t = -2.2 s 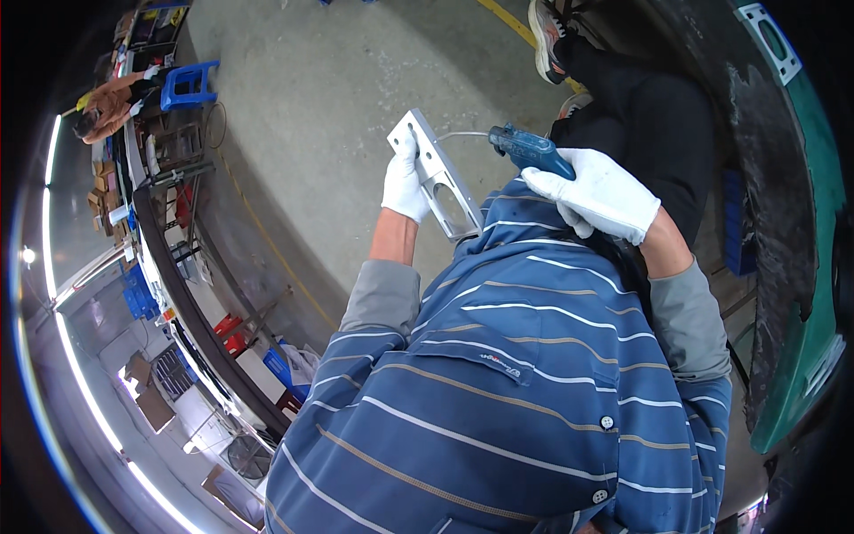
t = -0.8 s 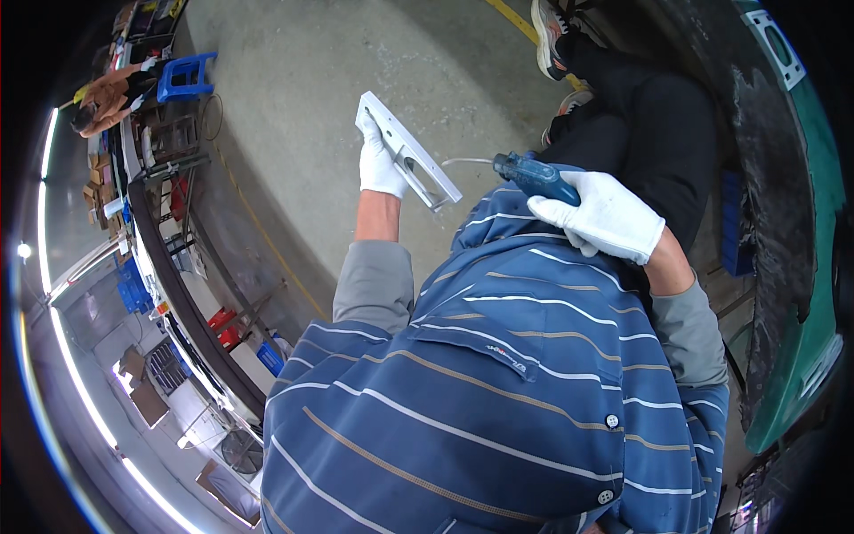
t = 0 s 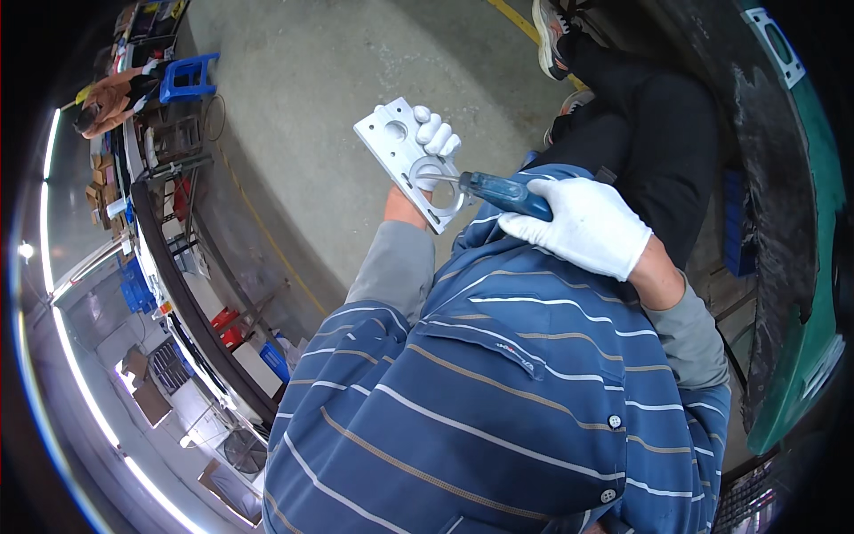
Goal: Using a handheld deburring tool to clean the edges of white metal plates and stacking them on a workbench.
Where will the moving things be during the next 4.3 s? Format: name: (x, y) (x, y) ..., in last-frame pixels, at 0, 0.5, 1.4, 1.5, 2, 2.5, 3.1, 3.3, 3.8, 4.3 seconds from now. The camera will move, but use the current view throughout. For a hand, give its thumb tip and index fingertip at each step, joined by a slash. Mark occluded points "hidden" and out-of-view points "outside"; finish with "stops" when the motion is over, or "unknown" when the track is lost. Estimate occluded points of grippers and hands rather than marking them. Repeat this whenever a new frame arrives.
white metal plate with holes: (412, 163) (426, 169) (401, 163) (397, 162) (402, 148) (439, 145) (436, 153) (440, 153) (446, 160) (453, 162)
blue air gun tool with thin nozzle: (506, 194) (484, 159) (539, 197) (541, 203) (535, 214) (550, 188) (544, 198) (539, 190) (525, 145) (526, 152)
left hand: (388, 113)/(420, 116) (407, 115)/(444, 117) (381, 120)/(395, 130) (376, 119)/(389, 129) (375, 107)/(394, 115) (385, 104)/(422, 116) (394, 108)/(426, 121) (397, 107)/(428, 119) (404, 113)/(439, 125) (425, 115)/(457, 110)
right hand: (508, 222)/(540, 208) (486, 184)/(521, 174) (539, 220)/(567, 211) (542, 227)/(570, 217) (537, 243)/(569, 226) (548, 214)/(580, 199) (542, 223)/(572, 215) (536, 215)/(565, 208) (523, 170)/(557, 179) (522, 182)/(555, 176)

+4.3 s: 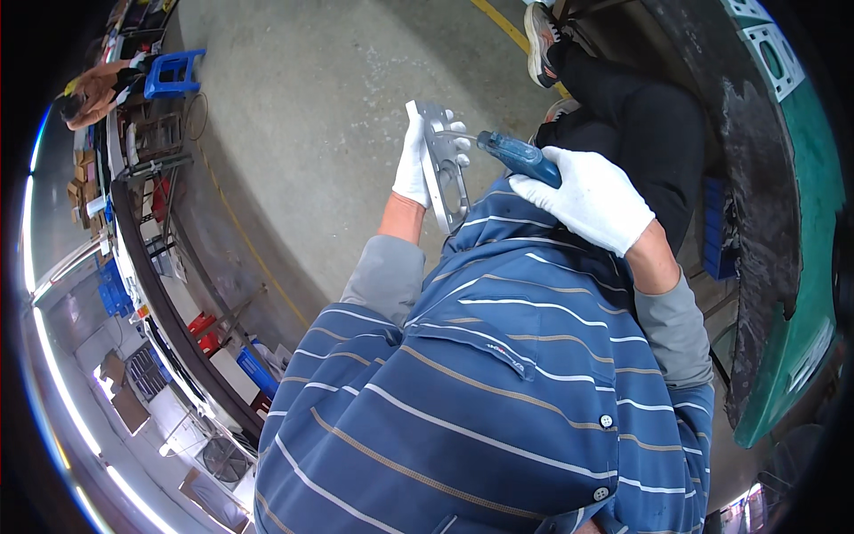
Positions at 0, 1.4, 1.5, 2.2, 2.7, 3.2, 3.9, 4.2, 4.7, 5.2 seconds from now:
white metal plate with holes: (440, 166) (416, 175) (414, 173) (391, 159) (392, 159) (396, 157) (401, 160) (407, 164) (397, 158) (426, 167)
blue air gun tool with thin nozzle: (519, 156) (525, 141) (521, 145) (521, 187) (525, 187) (523, 193) (517, 205) (513, 176) (517, 213) (520, 166)
left hand: (415, 117)/(447, 113) (387, 150)/(412, 125) (386, 150)/(411, 125) (360, 140)/(381, 114) (363, 131)/(388, 115) (370, 125)/(389, 119) (376, 124)/(395, 124) (386, 128)/(404, 128) (390, 125)/(407, 121) (425, 123)/(443, 121)
right hand: (516, 186)/(546, 180) (518, 167)/(535, 184) (514, 172)/(533, 184) (517, 211)/(537, 220) (522, 210)/(541, 220) (521, 219)/(543, 221) (517, 231)/(543, 223) (513, 208)/(538, 201) (521, 233)/(543, 219) (530, 201)/(555, 192)

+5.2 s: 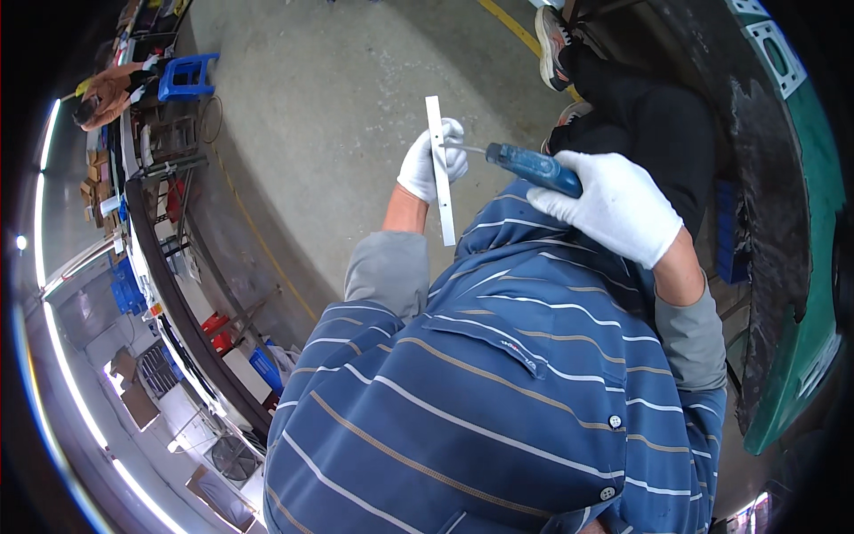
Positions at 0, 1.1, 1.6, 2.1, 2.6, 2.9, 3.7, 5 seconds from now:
white metal plate with holes: (440, 170) (423, 165) (424, 170) (422, 157) (425, 147) (421, 99) (517, 71) (697, 76)
blue air gun tool with thin nozzle: (532, 168) (523, 166) (517, 178) (524, 187) (534, 194) (557, 168) stops
left hand: (440, 127)/(457, 125) (419, 117)/(439, 105) (420, 148)/(422, 126) (442, 149)/(438, 139) (442, 137)/(440, 128) (424, 100)/(427, 79) (510, 18)/(510, 6) (676, 86)/(666, 64)
right hand: (543, 203)/(567, 194) (533, 203)/(554, 194) (528, 209)/(550, 200) (536, 214)/(556, 207) (544, 222)/(560, 208) (536, 152)/(520, 124) (551, 65)/(533, 48) (713, 130)/(716, 108)

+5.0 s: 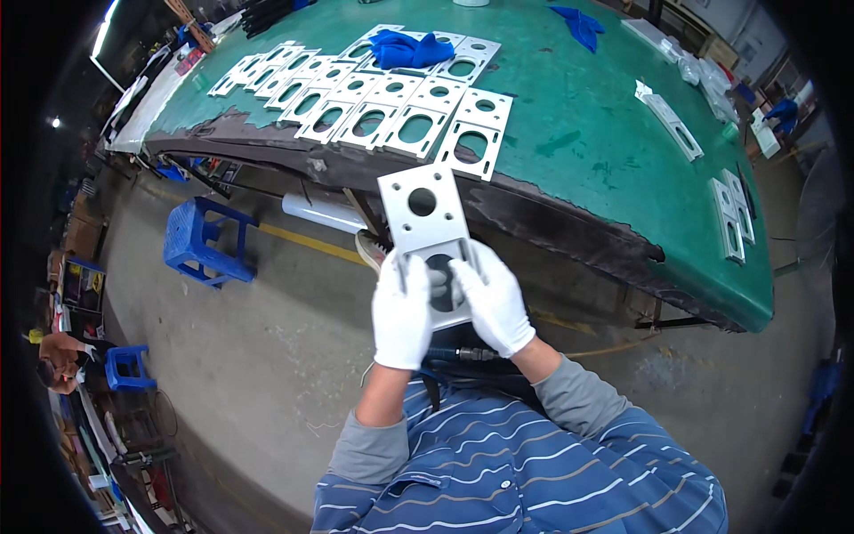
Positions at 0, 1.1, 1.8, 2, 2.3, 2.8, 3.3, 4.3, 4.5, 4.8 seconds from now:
white metal plate with holes: (431, 242) (615, 145) (634, 156) (630, 156) (624, 155) (620, 154) (582, 131) stops
white metal plate with holes: (476, 132) (476, 132) (476, 132) (476, 132) (474, 131) (446, 117) (451, 158) (443, 201) (430, 183) (453, 144)
left hand: (419, 269)/(414, 252) (562, 197)/(522, 150) (620, 253)/(620, 205) (574, 246)/(578, 223) (485, 168)/(489, 148) (417, 110)/(423, 109) (409, 170)/(427, 160) (388, 223)/(410, 204) (376, 209)/(398, 189) (409, 155)/(429, 145)
right hand: (460, 268)/(461, 242) (640, 155)/(627, 144) (659, 177)/(648, 161) unknown

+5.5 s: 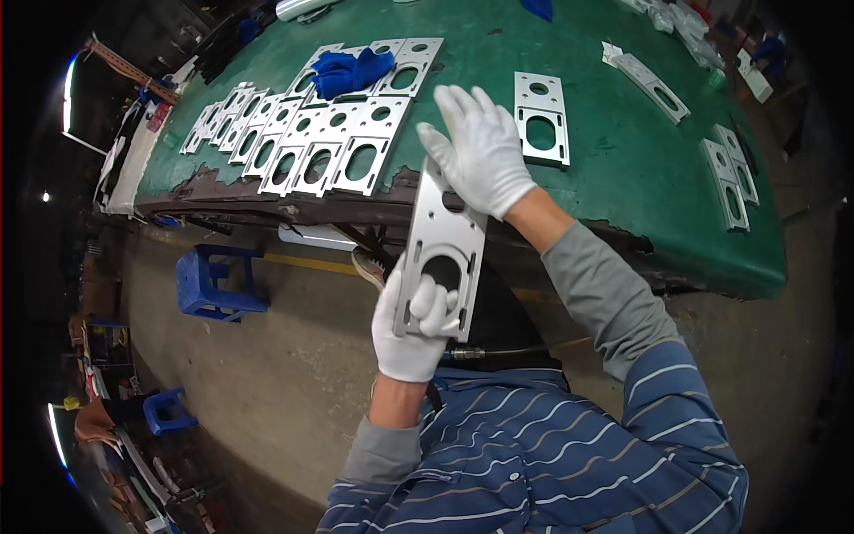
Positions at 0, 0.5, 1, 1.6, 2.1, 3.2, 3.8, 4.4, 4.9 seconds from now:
white metal plate with holes: (540, 116) (540, 116) (539, 109) (548, 113) (550, 113) (173, 242) (195, 168) (205, 146) (205, 146)
white metal plate with holes: (444, 247) (381, 269) (226, 220) (216, 169) (223, 141) stops
left hand: (394, 276)/(418, 248) (335, 309)/(353, 267) (234, 243)/(230, 225) (218, 192)/(220, 181) (224, 155)/(217, 149) (189, 259)/(189, 249) (173, 188)/(181, 186) (190, 158)/(187, 166) (267, 105)/(253, 112)
right hand: (423, 124)/(457, 89) (540, 147)/(550, 135) (553, 159)/(555, 151) (569, 167)/(563, 152) (567, 163)/(561, 147) (355, 214)/(327, 181) (470, 162)/(458, 130) (461, 155)/(459, 130) (449, 153)/(446, 129)

